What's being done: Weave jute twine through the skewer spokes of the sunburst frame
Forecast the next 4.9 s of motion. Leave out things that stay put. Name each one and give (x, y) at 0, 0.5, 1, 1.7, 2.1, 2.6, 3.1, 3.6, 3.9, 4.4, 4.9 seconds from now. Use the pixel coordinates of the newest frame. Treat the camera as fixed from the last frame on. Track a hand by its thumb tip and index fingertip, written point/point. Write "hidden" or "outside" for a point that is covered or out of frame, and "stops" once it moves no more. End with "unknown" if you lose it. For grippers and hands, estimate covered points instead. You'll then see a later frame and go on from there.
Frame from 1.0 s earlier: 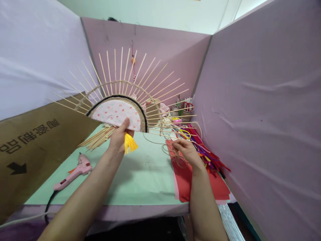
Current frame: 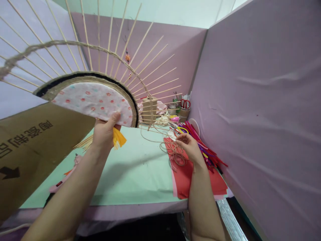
sunburst skewer frame with yellow tassel: (94, 86) (136, 103) (129, 105) (118, 110) (121, 118) (122, 121) (125, 121) (125, 121) (123, 121) stops
loose jute twine strand: (175, 149) (169, 151) (178, 148) (165, 144) (161, 139) (157, 152) (155, 152) (155, 152) (153, 154) (156, 152) (157, 151)
left hand: (119, 112)/(109, 106) (149, 120)/(142, 116) (146, 121)/(140, 118) (136, 126)/(130, 122) (133, 132)/(128, 128) (130, 134)/(126, 130) (134, 138)/(130, 131) (134, 138)/(130, 132) (132, 137)/(127, 131) stops
right hand: (176, 141)/(179, 139) (163, 150)/(164, 149) (158, 161)/(156, 154) (164, 138)/(163, 130) (161, 139)/(159, 130) (165, 147)/(164, 139) (159, 137)/(162, 124) (161, 131)/(161, 119) (162, 136)/(161, 123) (160, 131)/(161, 130) (160, 130)/(160, 129)

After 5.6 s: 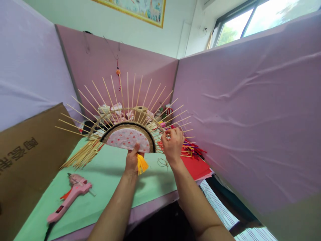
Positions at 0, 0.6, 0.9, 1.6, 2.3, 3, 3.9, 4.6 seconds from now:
left hand: (138, 142)/(132, 138) (139, 142)/(133, 137) (141, 143)/(135, 137) (136, 141)/(130, 138) (142, 143)/(137, 139) (143, 144)/(138, 141) (143, 144)/(137, 137) (142, 144)/(136, 138)
right hand: (166, 133)/(166, 133) (160, 127)/(161, 126) (154, 115)/(155, 117) (157, 117)/(158, 118) (156, 116)/(156, 118) (161, 117)/(160, 117) (160, 120)/(160, 120) (168, 121)/(165, 118)

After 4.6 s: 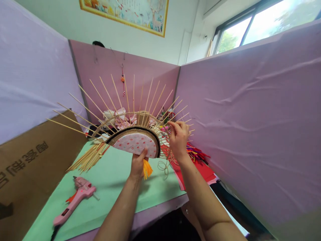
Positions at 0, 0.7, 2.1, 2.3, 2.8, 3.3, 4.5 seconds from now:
right hand: (171, 125)/(168, 122) (166, 129)/(166, 129) (168, 133)/(168, 133) (169, 133)/(168, 134) (168, 132)/(168, 133) (169, 134)/(169, 134) (168, 135)/(171, 132)

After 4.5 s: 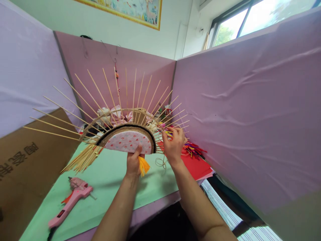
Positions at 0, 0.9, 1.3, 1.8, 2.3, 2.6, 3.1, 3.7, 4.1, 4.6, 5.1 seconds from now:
loose jute twine strand: (162, 151) (163, 152) (164, 153) (164, 153) (163, 153) (163, 154) (163, 155) (162, 156) (163, 156) (161, 158) (164, 161)
right hand: (164, 131)/(167, 128) (168, 136)/(167, 137) (169, 137)/(170, 136) (170, 143)/(170, 143) (167, 142)/(167, 144) (167, 142)/(166, 144) (171, 147)/(170, 148) (166, 147)/(167, 148) (170, 150)/(169, 149) (163, 154)/(163, 157) (167, 158)/(166, 160)

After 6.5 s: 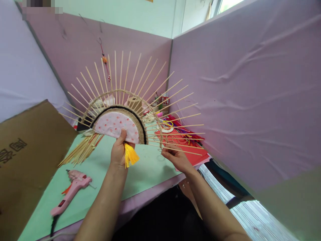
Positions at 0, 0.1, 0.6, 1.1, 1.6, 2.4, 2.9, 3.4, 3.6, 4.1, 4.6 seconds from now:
sunburst skewer frame with yellow tassel: (120, 118) (121, 118) (126, 128) (128, 141) (125, 145) (123, 149) (116, 145) (119, 146) stops
loose jute twine strand: (162, 151) (162, 152) (162, 151) (163, 148) (163, 148) (163, 147) (164, 147) (164, 148) (164, 148) (167, 147) (167, 146)
left hand: (123, 130)/(121, 125) (123, 130)/(122, 124) (126, 136)/(125, 130) (125, 145)/(127, 140) (122, 148)/(124, 143) (132, 172)/(133, 179) (120, 168)/(120, 169) (126, 170)/(127, 171) (126, 170)/(127, 172) (125, 170)/(127, 170) (128, 168)/(129, 169)
right hand: (162, 152)/(162, 155) (162, 152)/(163, 154) (158, 149)/(160, 151) (147, 160)/(149, 162) (145, 164)/(144, 166) (139, 171)/(142, 172) (154, 180)/(151, 180) (163, 204)/(154, 203) (166, 191)/(165, 196) (163, 174)/(165, 181) (159, 166)/(160, 173)

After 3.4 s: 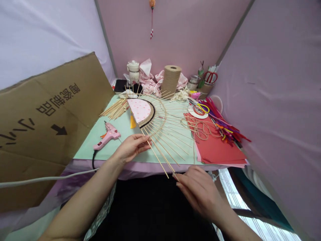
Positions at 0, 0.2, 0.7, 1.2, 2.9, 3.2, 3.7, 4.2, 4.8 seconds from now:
pink hot glue gun: (109, 135) (109, 135) (109, 135) (109, 135) hidden (126, 135) (120, 151) (121, 158) (122, 154)
right hand: (180, 184)/(172, 179) (187, 174)/(183, 178) (183, 156)/(183, 163) (181, 147)/(179, 153) (159, 143)/(154, 143) (160, 143)/(155, 142) (156, 142)/(153, 143) stops

